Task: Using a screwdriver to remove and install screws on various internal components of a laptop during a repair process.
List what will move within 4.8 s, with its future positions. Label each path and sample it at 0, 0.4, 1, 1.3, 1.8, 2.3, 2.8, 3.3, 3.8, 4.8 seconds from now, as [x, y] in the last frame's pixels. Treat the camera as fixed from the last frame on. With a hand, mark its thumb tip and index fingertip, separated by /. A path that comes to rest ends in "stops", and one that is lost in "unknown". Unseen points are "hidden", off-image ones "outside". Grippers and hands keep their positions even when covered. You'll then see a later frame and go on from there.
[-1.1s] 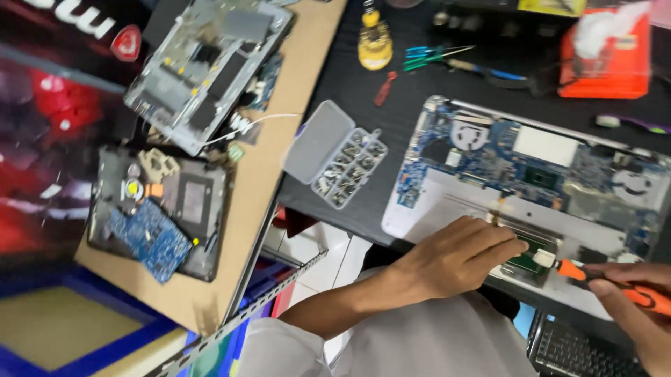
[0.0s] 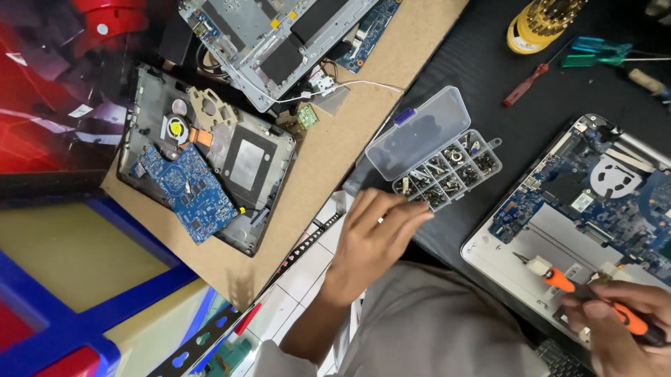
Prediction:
orange and black screwdriver: [589, 298] [577, 294] [593, 293] [590, 291] [589, 291] [581, 289] [567, 284] [565, 286] [560, 286] [458, 227]
left hand: [432, 216]/[424, 206] [431, 199]/[430, 188] [419, 197]/[437, 190] [416, 194]/[440, 187] [402, 196]/[438, 189] [405, 199]/[418, 193] [386, 201]/[407, 204] [398, 199]/[406, 209] [390, 189]/[403, 200] [382, 206]/[399, 208]
right hand: [593, 295]/[603, 286] [574, 288]/[580, 283] [596, 287]/[601, 278] [591, 284]/[595, 277] [589, 283]/[594, 277] [579, 282]/[586, 276] [568, 277]/[574, 273] [564, 280]/[572, 274] [558, 279]/[563, 275] [449, 223]/[456, 218]

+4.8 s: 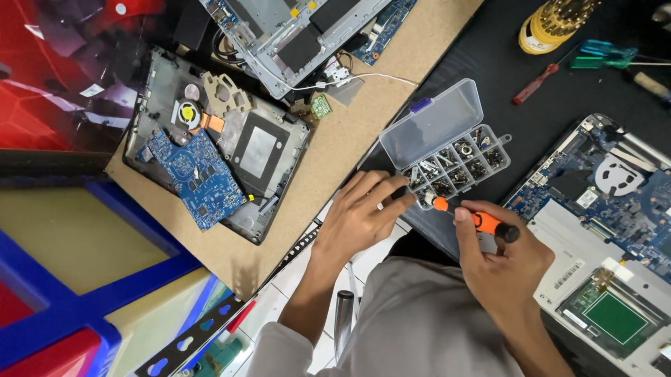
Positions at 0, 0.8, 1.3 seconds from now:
orange and black screwdriver: [470, 216] [498, 209] [501, 205]
left hand: [394, 195]/[412, 196] [428, 209]/[427, 188] [432, 204]/[429, 194]
right hand: [461, 211]/[467, 207] [512, 197]/[498, 206] [514, 193]/[497, 201]

